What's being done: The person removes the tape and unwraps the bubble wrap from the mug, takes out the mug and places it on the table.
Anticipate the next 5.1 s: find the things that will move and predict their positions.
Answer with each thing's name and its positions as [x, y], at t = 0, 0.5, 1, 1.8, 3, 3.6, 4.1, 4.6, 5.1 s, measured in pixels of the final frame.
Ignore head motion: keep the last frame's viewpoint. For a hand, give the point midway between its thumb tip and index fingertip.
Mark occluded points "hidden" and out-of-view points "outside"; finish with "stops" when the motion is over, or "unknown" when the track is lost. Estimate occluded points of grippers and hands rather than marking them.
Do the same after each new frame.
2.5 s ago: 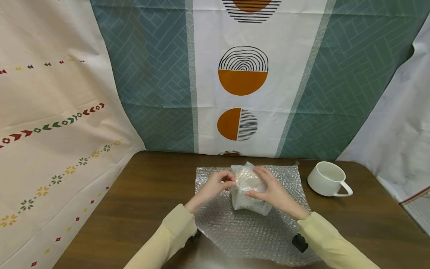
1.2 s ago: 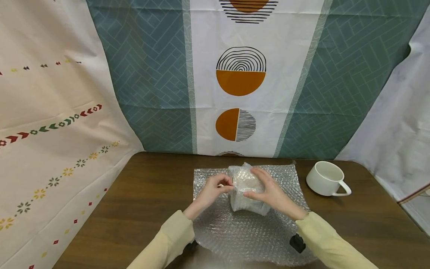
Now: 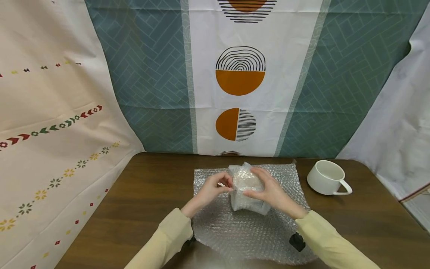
left hand: [231, 187] [231, 186] [230, 186] [227, 184] [227, 193] [224, 188] [223, 179] [221, 179] [226, 177]

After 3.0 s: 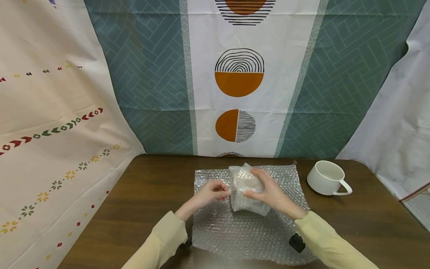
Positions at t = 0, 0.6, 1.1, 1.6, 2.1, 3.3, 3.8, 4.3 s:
left hand: [227, 194] [224, 189] [222, 180] [221, 179] [226, 178] [236, 181] stops

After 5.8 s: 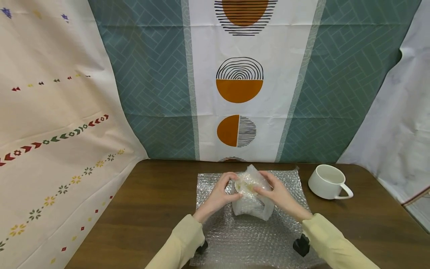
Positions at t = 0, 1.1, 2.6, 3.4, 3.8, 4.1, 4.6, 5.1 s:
clear bubble wrap sheet: [253, 194] [261, 196] [267, 197] stops
right hand: [253, 179] [275, 174] [301, 191] [302, 196] [308, 188] [312, 175] [304, 173] [280, 183]

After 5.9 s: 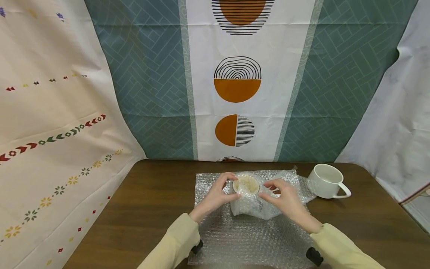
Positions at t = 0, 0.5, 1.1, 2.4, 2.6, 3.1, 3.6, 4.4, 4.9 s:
clear bubble wrap sheet: [264, 197] [263, 195] [261, 195] [260, 190] stops
left hand: [237, 187] [237, 187] [233, 181] [228, 160] [226, 159] [222, 161] [219, 166] [218, 162] [220, 161]

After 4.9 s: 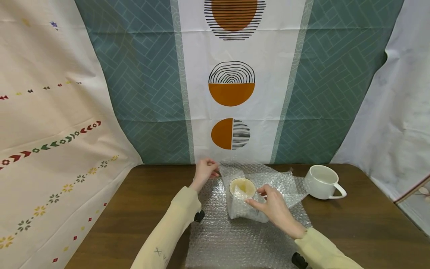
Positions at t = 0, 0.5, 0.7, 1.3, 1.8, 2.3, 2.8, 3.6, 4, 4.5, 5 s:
clear bubble wrap sheet: [257, 191] [257, 191] [257, 191] [257, 191] [257, 191] [257, 190] [258, 191] [258, 192] [259, 194] [260, 199] [262, 205]
left hand: [216, 165] [225, 167] [229, 170] [232, 180] [231, 184] [233, 188] stops
right hand: [250, 198] [250, 198] [250, 197] [250, 197] [250, 198] [250, 197] [253, 193] [258, 194] [264, 203] [268, 223] [274, 244]

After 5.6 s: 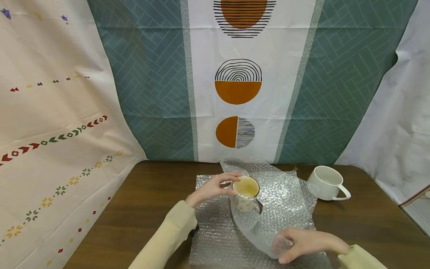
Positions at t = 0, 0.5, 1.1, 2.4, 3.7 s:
right hand: [276, 257] [273, 242] [274, 223] [257, 185] [250, 185]

